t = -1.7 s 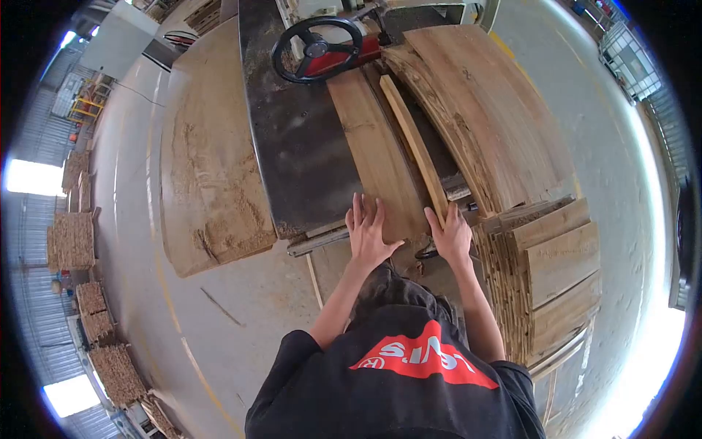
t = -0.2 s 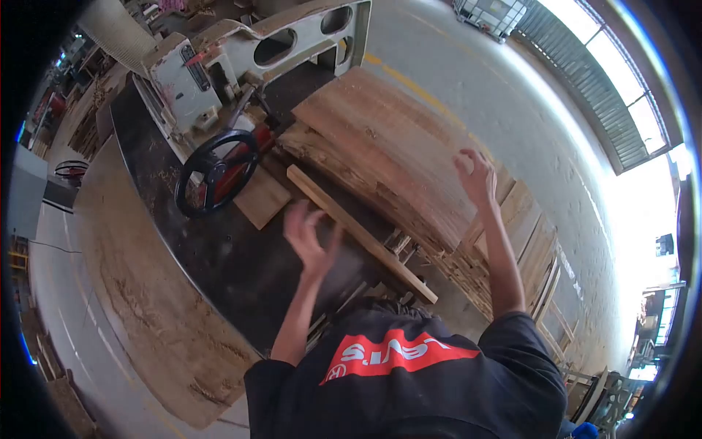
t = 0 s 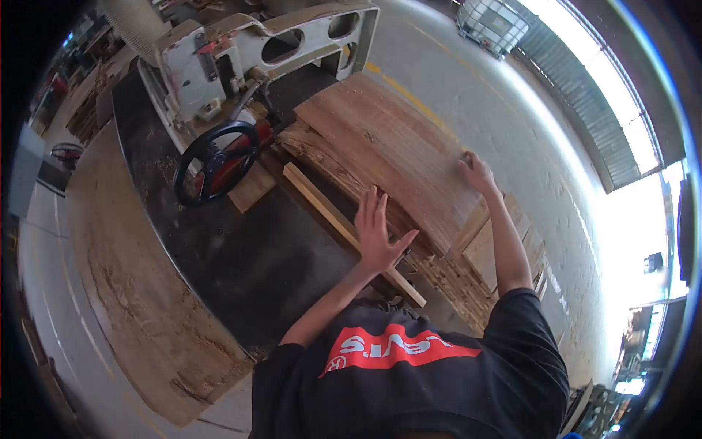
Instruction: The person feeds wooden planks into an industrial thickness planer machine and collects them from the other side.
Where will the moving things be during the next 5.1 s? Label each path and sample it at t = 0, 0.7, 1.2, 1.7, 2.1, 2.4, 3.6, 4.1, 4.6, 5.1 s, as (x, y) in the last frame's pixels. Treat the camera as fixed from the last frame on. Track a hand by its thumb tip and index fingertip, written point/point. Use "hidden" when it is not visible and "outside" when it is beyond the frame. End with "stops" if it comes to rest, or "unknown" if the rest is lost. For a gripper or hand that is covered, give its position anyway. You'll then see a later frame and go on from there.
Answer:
wide reddish wooden board: (389, 151) (393, 197) (384, 271) (301, 317) (308, 361) (306, 366) (294, 276) (261, 238) (238, 217) (209, 214)
left hand: (411, 228)/(384, 195) (356, 233)/(359, 226) (346, 324)/(349, 309) (332, 348)/(342, 333) (320, 344)/(332, 325) (319, 350)/(329, 329) (266, 317)/(263, 318) (233, 256)/(216, 271) (215, 224)/(197, 238) (250, 265)/(231, 261)
right hand: (459, 161)/(467, 153) (485, 217)/(474, 222) (471, 289)/(460, 268) (437, 406)/(404, 377) outside (370, 438)/outside (360, 313)/(351, 313) (311, 267)/(316, 287) (280, 234)/(281, 248) (345, 211)/(368, 191)

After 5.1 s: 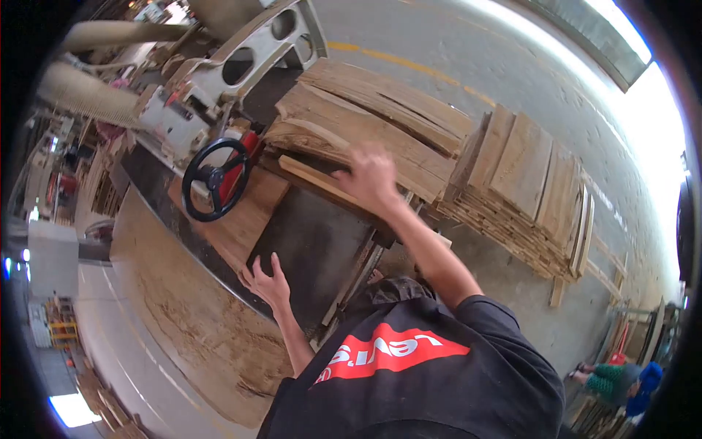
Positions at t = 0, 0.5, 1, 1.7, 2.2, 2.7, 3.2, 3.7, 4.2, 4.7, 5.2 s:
notched live-edge wooden plank: (367, 132) (348, 129) (361, 230) (324, 248) (320, 284) (324, 263) (319, 255) (318, 256) (319, 256) (321, 262) (334, 234)
left hand: (274, 255)/(258, 257) (355, 252)/(342, 247) (341, 269)/(351, 251) (343, 270)/(329, 264) (312, 306)/(325, 284) (324, 292)/(323, 289) (396, 302)/(342, 291) (395, 303)/(341, 290) (396, 303)/(341, 291) (369, 302)/(331, 296) (380, 260)/(341, 253)
right hand: (337, 176)/(352, 150) (385, 188)/(386, 142) (410, 233)/(375, 256) (394, 285)/(380, 263) (377, 293)/(365, 278) (369, 264)/(363, 252) (368, 267)/(362, 247) (369, 266)/(363, 247) (370, 264)/(362, 247) (375, 264)/(369, 271) (383, 268)/(382, 281)

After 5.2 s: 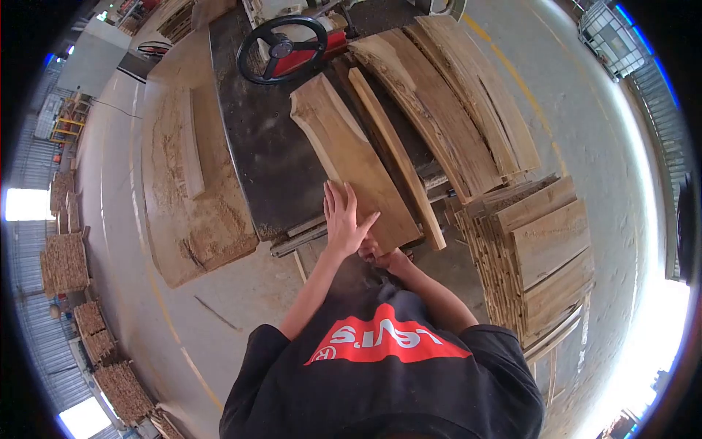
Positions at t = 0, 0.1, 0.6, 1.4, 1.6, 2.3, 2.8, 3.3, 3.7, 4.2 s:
narrow straight wooden plank: (191, 143) (191, 143) (191, 143) (191, 143) (146, 174) (259, 186) (352, 152) (337, 121) (324, 98) (330, 92)
wide reddish wooden board: (213, 9) (213, 9) (213, 9) (213, 9) (213, 9) (213, 9) (213, 9) (213, 9) (213, 9) (178, 61)
notched live-edge wooden plank: (353, 162) (349, 155) (324, 115) (305, 92) (296, 88) (294, 77) stops
left hand: (376, 214)/(347, 183) (372, 204)/(344, 174) (350, 151)/(324, 130) (208, 200)/(182, 202) (211, 203)/(186, 201) (269, 192)/(295, 176) (388, 215)/(369, 195) (376, 178)/(348, 157) (288, 152)/(271, 143) (215, 78)/(195, 77)
right hand: (374, 224)/(364, 233) (370, 227)/(356, 234) (345, 177)/(349, 178) (309, 101)/(315, 104) (313, 111)/(314, 113) (351, 239)/(330, 206) (398, 237)/(382, 248) (378, 192)/(371, 208) (354, 143)/(350, 160) (338, 111)/(335, 126)

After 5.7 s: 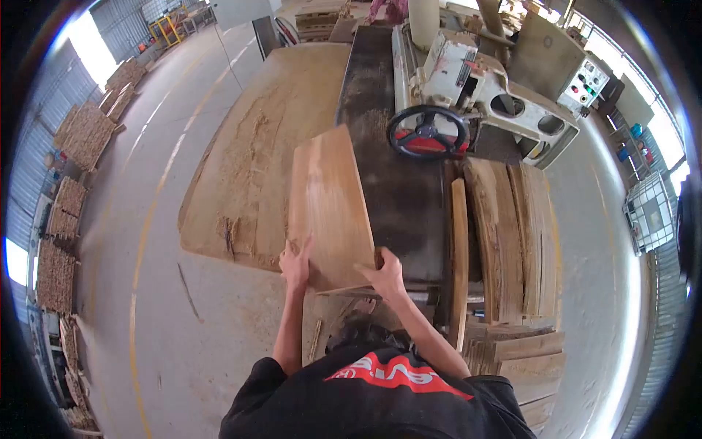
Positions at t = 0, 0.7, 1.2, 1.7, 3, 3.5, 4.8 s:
wide reddish wooden board: (329, 209) (308, 258) (318, 264) (378, 257) (416, 214) (402, 163) (420, 43)
notched live-edge wooden plank: (294, 128) (294, 128) (294, 128) (294, 128) (294, 128) (294, 128) (333, 233)
left hand: (306, 236)/(294, 235) (299, 284)/(325, 277) (294, 310)/(315, 304) (315, 322)/(295, 295) (380, 285)/(366, 236) (382, 237)/(370, 189) (325, 269)/(355, 267)
right hand: (356, 265)/(369, 253) (330, 320)/(331, 280) (367, 279)/(372, 289) (403, 291)/(404, 297) (425, 252)/(442, 242) (425, 204)/(438, 195) (369, 282)/(372, 269)

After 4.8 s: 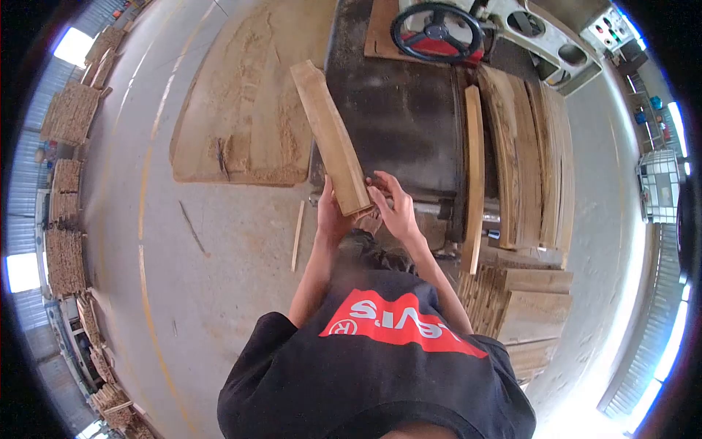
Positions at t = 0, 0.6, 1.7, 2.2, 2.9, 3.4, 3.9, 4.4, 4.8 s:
notched live-edge wooden plank: (332, 137) (380, 173) (435, 188) (448, 155) (446, 102) (451, 84) (452, 72) hidden hidden
pale-edged wooden plank: (545, 162) (545, 162) (545, 162) (545, 162) (545, 162) (545, 162) (551, 157) (544, 190) (481, 212)
left hand: (325, 176)/(359, 173) (355, 222)/(379, 225) (420, 249)/(417, 224) (444, 222)/(440, 195) (451, 130)/(437, 125) (426, 112)/(426, 92) (414, 126)/(412, 109) (411, 143)/(408, 126) (455, 185)/(474, 201)
right hand: (374, 188)/(377, 174) (387, 221)/(387, 213) (413, 268)/(420, 254) (439, 234)/(427, 237) (443, 138)/(437, 149) (461, 114)/(455, 120) (540, 206)/(575, 203) (560, 233)/(543, 219) (521, 272)/(484, 237)

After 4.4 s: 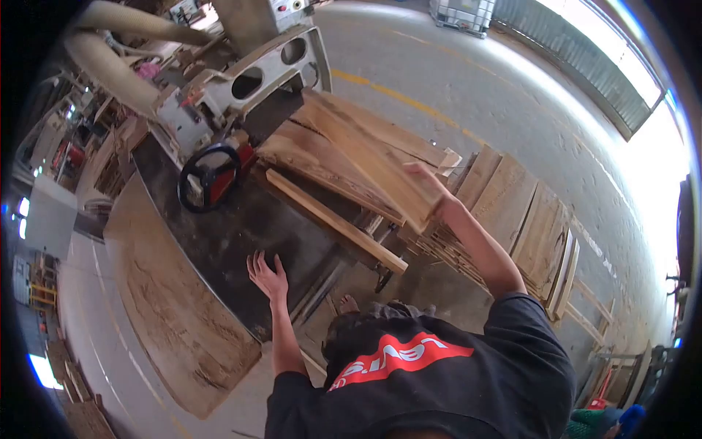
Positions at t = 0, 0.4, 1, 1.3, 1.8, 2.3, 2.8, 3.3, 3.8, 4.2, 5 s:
pale-edged wooden plank: (375, 159) (352, 238) (287, 266) (301, 253) (291, 268) (285, 280) (285, 278) (264, 255) (291, 272) (293, 261) (267, 235)
left hand: (276, 256)/(263, 250) (308, 256)/(332, 245) (289, 278)/(295, 277) (333, 286)/(303, 282) (312, 289)/(314, 283) (292, 274)/(270, 257) (280, 307)/(255, 296) (314, 264)/(286, 263) (341, 324)/(295, 305) (359, 305)/(307, 292) (334, 281)/(281, 266)
right hand: (404, 172)/(393, 177) (410, 236)/(360, 256) (346, 318)/(338, 296) (359, 297)/(355, 288) (359, 322)/(344, 295) (342, 322)/(323, 303) (332, 283)/(328, 271) (352, 295)/(354, 289) (339, 307)/(328, 287) (342, 286)/(330, 269) (309, 257)/(300, 245)

